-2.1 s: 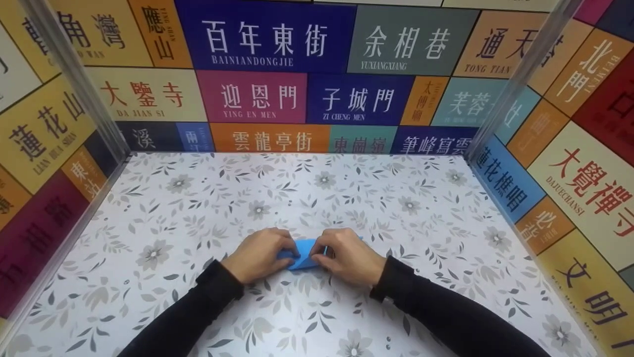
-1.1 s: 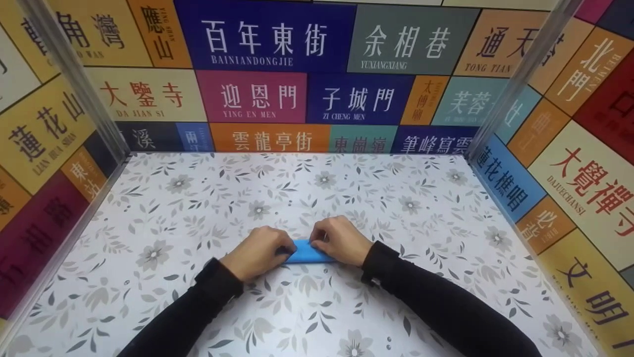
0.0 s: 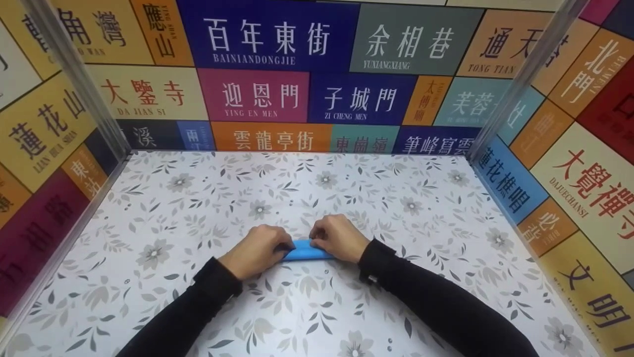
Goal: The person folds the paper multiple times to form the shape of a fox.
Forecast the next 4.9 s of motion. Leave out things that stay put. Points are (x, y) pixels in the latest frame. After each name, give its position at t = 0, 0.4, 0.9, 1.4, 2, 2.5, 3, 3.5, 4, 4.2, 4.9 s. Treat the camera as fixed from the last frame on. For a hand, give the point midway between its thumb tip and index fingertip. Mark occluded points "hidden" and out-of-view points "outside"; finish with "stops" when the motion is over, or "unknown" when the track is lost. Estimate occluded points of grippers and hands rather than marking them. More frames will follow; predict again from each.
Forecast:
left hand: (296, 245) (297, 246) (295, 245) (298, 246) (298, 247) (298, 247) (300, 245) (310, 247) (312, 252) stops

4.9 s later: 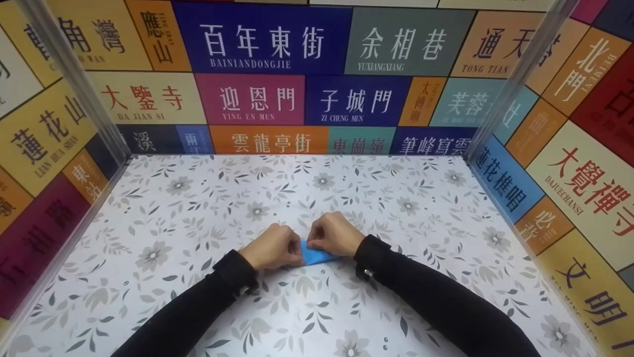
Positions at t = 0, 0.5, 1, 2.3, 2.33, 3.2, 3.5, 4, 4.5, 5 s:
right hand: (315, 240) (315, 240) (315, 240) (314, 240) (314, 239) (315, 240) (317, 240) (313, 255) stops

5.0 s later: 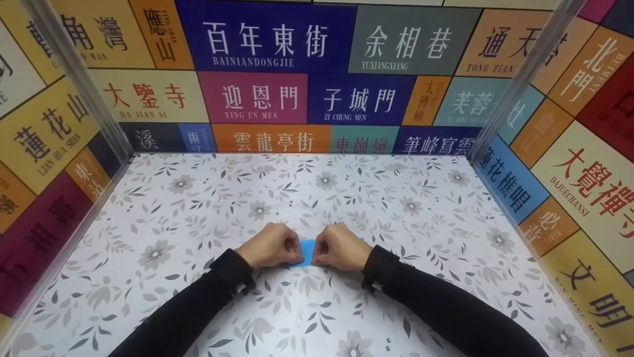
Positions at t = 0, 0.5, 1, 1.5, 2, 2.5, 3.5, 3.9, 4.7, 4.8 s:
right hand: (320, 255) (327, 254) (333, 254) (337, 254) (341, 254) (347, 255) (347, 255) (347, 242) (339, 244) (338, 245)

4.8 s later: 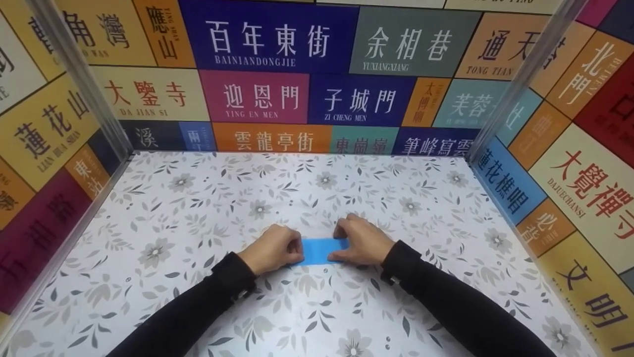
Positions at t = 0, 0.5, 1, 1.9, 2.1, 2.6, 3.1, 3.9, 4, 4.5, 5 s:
right hand: (338, 244) (339, 244) (338, 244) (346, 242) (346, 239) (354, 234) (359, 235) (340, 262) (339, 264) (333, 272) (330, 275)

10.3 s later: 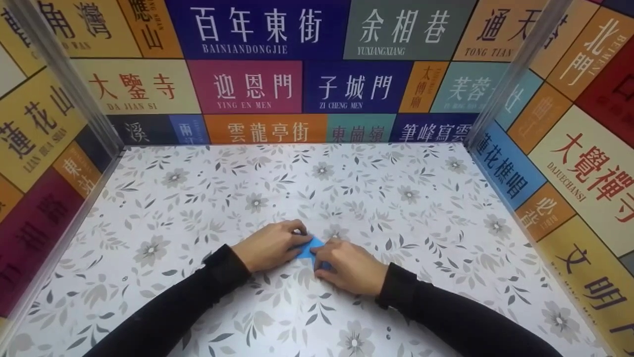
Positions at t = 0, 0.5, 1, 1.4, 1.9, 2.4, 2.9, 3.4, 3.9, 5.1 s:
right hand: (323, 268) (322, 269) (329, 237) (328, 234) (324, 230) (325, 232) (330, 234) (337, 239) (343, 242) (334, 241)

